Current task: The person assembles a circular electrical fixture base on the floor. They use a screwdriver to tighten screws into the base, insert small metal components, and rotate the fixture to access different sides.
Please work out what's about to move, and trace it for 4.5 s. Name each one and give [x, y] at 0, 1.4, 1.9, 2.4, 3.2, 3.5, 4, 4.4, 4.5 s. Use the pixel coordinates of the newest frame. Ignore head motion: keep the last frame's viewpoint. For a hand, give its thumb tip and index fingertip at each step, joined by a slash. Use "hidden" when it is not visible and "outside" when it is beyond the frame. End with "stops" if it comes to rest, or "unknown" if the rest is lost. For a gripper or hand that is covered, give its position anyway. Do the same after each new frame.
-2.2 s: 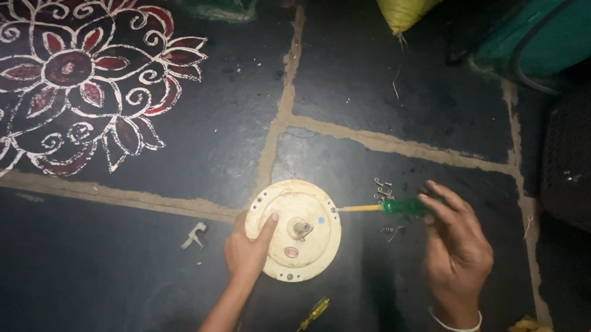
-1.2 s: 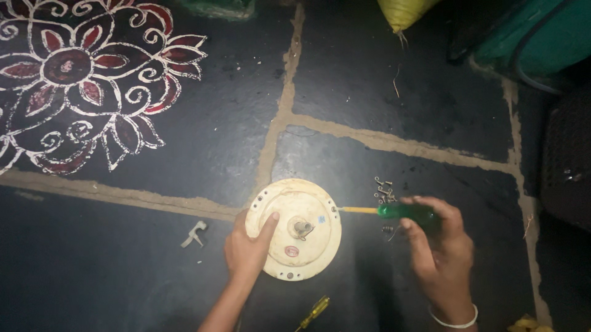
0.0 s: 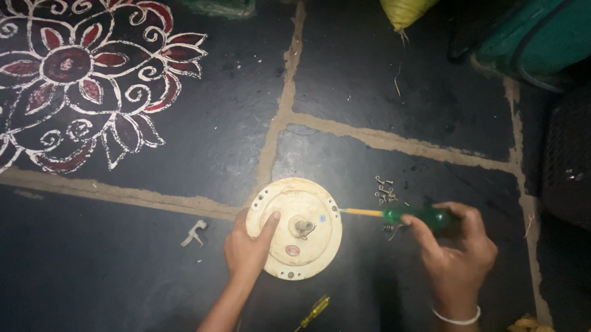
green-handled screwdriver: [394, 217] [393, 221] [384, 241] [352, 260] [357, 219] stops
left hand: [277, 216]/[255, 211] [276, 216]/[255, 212] [273, 214]/[254, 208] [262, 211]/[245, 201] [252, 211]/[246, 217] [253, 212]/[242, 215] [244, 211]/[245, 213] [252, 214]/[249, 216] [252, 213]/[249, 216]
right hand: [412, 213]/[434, 204] [411, 221]/[426, 223] [392, 207]/[404, 204] [345, 211]/[353, 202] [336, 229]/[337, 221] [340, 221]/[339, 214] [343, 224]/[339, 219] [340, 225]/[338, 222] [339, 226]/[337, 221]

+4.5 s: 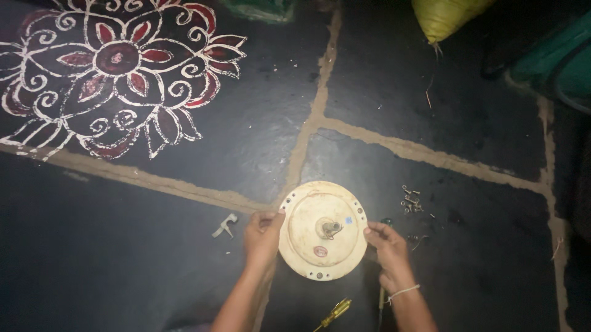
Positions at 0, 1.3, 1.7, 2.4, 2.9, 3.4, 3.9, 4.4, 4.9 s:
cream round fan motor housing: [322, 231] [321, 233] [321, 233] [322, 232] [325, 232] [335, 234] [352, 236] [353, 237] [352, 227]
left hand: [281, 211]/[277, 214] [263, 209]/[280, 218] [269, 208]/[278, 222] [283, 206]/[287, 204] [290, 216]/[294, 201] [305, 233]/[304, 206] [332, 248]/[331, 215] [335, 251]/[334, 215] [356, 263]/[332, 205]
right hand: [366, 230]/[364, 225] [363, 227]/[362, 214] [364, 226]/[363, 214] [361, 228]/[354, 223] [364, 229]/[362, 220] [369, 229]/[368, 216] [369, 220]/[369, 209] [373, 218]/[373, 209] [397, 199]/[375, 197]

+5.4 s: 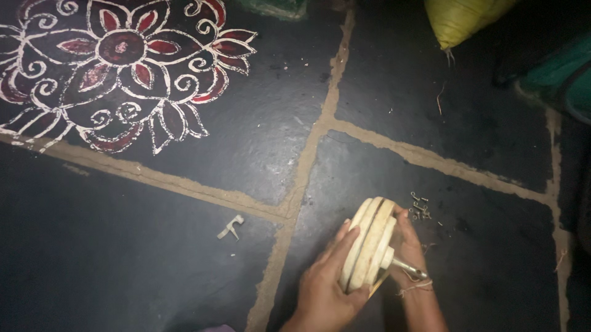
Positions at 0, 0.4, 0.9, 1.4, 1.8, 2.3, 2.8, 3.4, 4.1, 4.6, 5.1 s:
cream round fan motor housing: [368, 246] [372, 248] [375, 250] [373, 251] [370, 251] [364, 248] [368, 246] [325, 234] [324, 234] [355, 238] [347, 239]
left hand: [366, 288]/[355, 227] [365, 275]/[360, 232] [358, 267]/[363, 234] [356, 268]/[362, 233] [353, 264]/[359, 230] [347, 256]/[349, 224] [351, 257]/[352, 222] [288, 222]/[282, 201] [290, 222]/[284, 202] [347, 277]/[353, 235] [337, 277]/[365, 258]
right hand: [405, 212]/[382, 205] [403, 213]/[391, 206] [400, 214]/[394, 204] [396, 213]/[390, 203] [397, 213]/[391, 201] [396, 212]/[381, 201] [396, 207]/[382, 197] [388, 209]/[375, 197] [364, 220]/[356, 220] [407, 220]/[374, 210] [391, 214]/[380, 212]

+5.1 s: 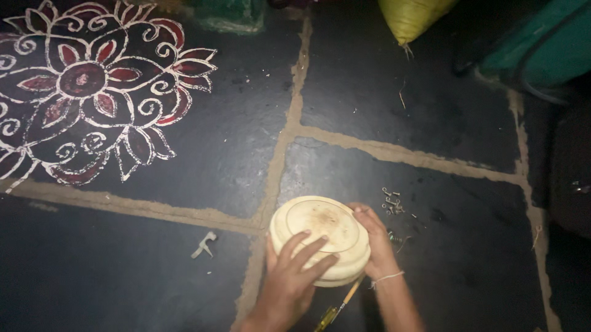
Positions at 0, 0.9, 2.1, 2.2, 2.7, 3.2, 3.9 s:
cream round fan motor housing: [319, 240] [311, 228] [285, 218] [287, 218] [283, 221] [319, 237] [333, 245]
left hand: [311, 278]/[333, 256] [302, 263]/[303, 225] [264, 230]/[256, 215] [267, 233]/[257, 215] [273, 236]/[256, 214] [317, 266]/[294, 222] [326, 260]/[325, 230]
right hand: [362, 210]/[352, 210] [375, 203]/[348, 203] [328, 230]/[329, 218] [330, 229]/[330, 225] [346, 221]/[349, 217] [372, 210]/[344, 197] [379, 211]/[354, 197]

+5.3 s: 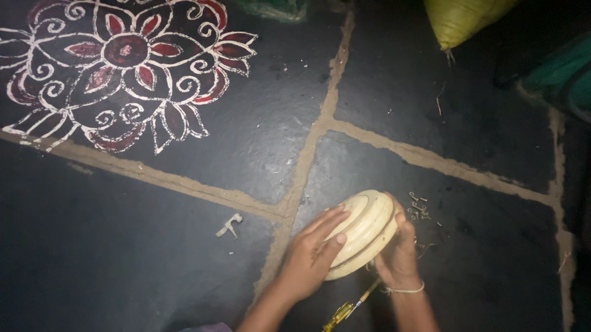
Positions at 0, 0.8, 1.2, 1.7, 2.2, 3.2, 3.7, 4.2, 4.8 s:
cream round fan motor housing: [356, 234] [346, 242] [346, 231] [349, 223] [356, 220] [362, 220] stops
left hand: [343, 235]/[347, 213] [344, 252]/[346, 224] [331, 239]/[336, 213] [337, 250]/[341, 217] [337, 253]/[343, 221] [353, 252]/[337, 233] [345, 247]/[340, 243] [341, 244]/[336, 242] [332, 236]/[326, 228]
right hand: [403, 214]/[380, 194] [377, 241]/[379, 209] [386, 215]/[379, 196] [372, 227]/[368, 223] [374, 225]/[366, 228] [376, 233]/[363, 230] [377, 238]/[368, 239] [375, 238]/[367, 228] [373, 237]/[363, 243]

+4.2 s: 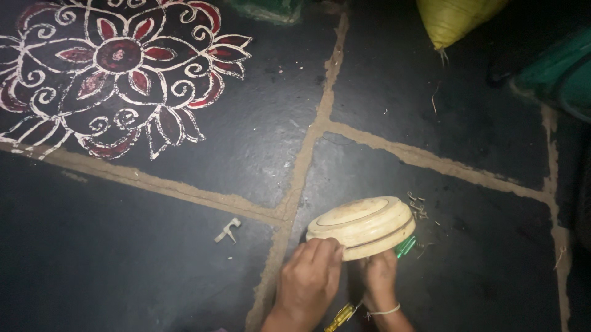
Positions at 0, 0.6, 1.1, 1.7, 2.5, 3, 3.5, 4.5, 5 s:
cream round fan motor housing: [361, 228] [362, 227] [366, 222] [337, 227] [344, 237] [341, 239] [352, 232] [337, 239] [308, 224]
left hand: [339, 250]/[334, 249] [330, 242]/[324, 234] [343, 258]/[333, 212] [344, 259]/[324, 205] [337, 247]/[333, 216] [336, 243]/[334, 212] [354, 256]/[352, 221] [332, 245]/[331, 218] [280, 212]/[289, 196]
right hand: [373, 241]/[365, 231] [371, 241]/[362, 247] [370, 242]/[368, 250] [366, 232]/[368, 226] [353, 254]/[371, 209] [348, 252]/[370, 215] [385, 232]/[384, 206] [339, 256]/[363, 226] [328, 245]/[336, 230]

